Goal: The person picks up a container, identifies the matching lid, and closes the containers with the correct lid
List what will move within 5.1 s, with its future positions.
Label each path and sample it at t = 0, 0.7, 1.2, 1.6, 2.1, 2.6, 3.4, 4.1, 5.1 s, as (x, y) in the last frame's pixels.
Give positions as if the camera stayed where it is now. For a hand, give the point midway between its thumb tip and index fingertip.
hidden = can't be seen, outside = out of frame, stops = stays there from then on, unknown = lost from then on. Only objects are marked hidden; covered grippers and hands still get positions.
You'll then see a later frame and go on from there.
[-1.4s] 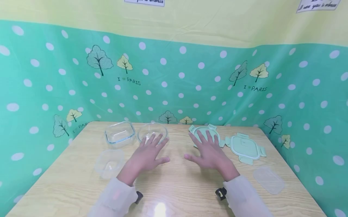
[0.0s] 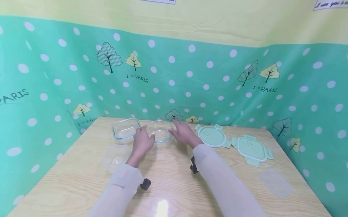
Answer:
round clear glass bowl: (160, 133) (159, 133) (159, 132) (160, 130) (163, 125) (174, 128) (184, 139) (189, 153) (191, 162)
left hand: (147, 131) (142, 132) (143, 131) (143, 127) (146, 120) (156, 122) (168, 133) (172, 147) (173, 155)
right hand: (168, 124) (167, 124) (169, 125) (170, 124) (174, 119) (185, 124) (198, 136) (204, 151) (206, 160)

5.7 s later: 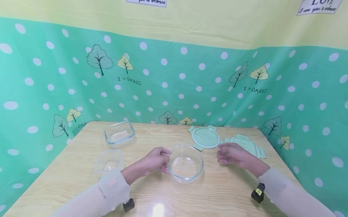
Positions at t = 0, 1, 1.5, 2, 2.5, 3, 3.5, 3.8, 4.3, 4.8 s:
round mint green lid with four flaps: (206, 137) (204, 136) (202, 136) (201, 135) (200, 134) (201, 133) (201, 131) (202, 130) (200, 129) (194, 125)
left hand: (168, 158) (168, 158) (168, 158) (168, 158) (169, 158) (169, 158) (169, 158) (170, 154) (165, 143) (165, 137)
right hand: (217, 150) (222, 142) (218, 143) (216, 144) (217, 141) (216, 135) (217, 133) (216, 132) (215, 129) (208, 127)

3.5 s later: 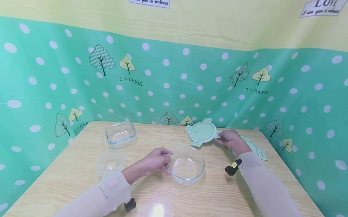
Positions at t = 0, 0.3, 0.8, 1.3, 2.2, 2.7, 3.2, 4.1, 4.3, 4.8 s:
round mint green lid with four flaps: (203, 132) (203, 131) (201, 129) (195, 126) (182, 122) (180, 124) (180, 123) (182, 123) (182, 125) (183, 131)
left hand: (170, 159) (171, 154) (166, 143) (166, 137) (161, 118) (162, 119) (161, 120) (162, 122) (162, 125) (160, 133)
right hand: (218, 134) (218, 133) (216, 130) (209, 128) (199, 124) (196, 124) (197, 124) (200, 126) (200, 128) (201, 133)

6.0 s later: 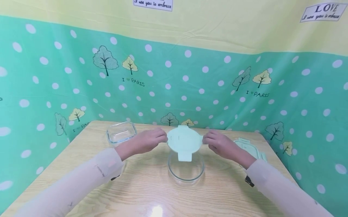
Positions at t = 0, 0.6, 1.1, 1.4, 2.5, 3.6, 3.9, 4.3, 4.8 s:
round mint green lid with four flaps: (185, 140) (186, 150) (186, 157) (186, 160) stops
left hand: (159, 140) (161, 152) (161, 159) (161, 164) (156, 166) (164, 169) stops
right hand: (206, 144) (207, 154) (207, 162) (207, 165) (209, 167) (204, 164) stops

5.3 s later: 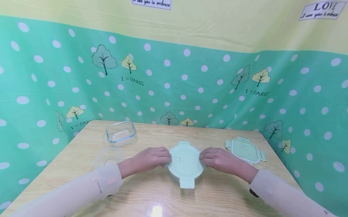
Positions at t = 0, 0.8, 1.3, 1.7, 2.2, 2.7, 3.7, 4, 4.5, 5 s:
left hand: (165, 167) (170, 175) (174, 172) (180, 158) (181, 159) (180, 159) (178, 159) (172, 160) (170, 161) (163, 157)
right hand: (202, 165) (199, 154) (200, 150) (188, 163) (186, 165) (188, 165) (192, 161) (194, 162) (194, 157) (200, 158)

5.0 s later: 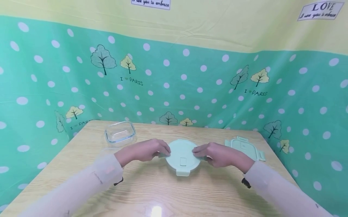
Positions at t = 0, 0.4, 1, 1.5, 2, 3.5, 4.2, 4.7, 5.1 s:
round mint green lid with four flaps: (183, 156) (182, 155) (183, 155) (183, 155) (183, 156) (185, 153) (196, 144) (205, 137) (209, 132)
left hand: (162, 157) (162, 158) (163, 158) (163, 158) (163, 159) (172, 164) (185, 152) (195, 144) (201, 139)
right hand: (199, 158) (197, 158) (198, 160) (198, 160) (197, 160) (192, 169) (203, 158) (213, 149) (218, 144)

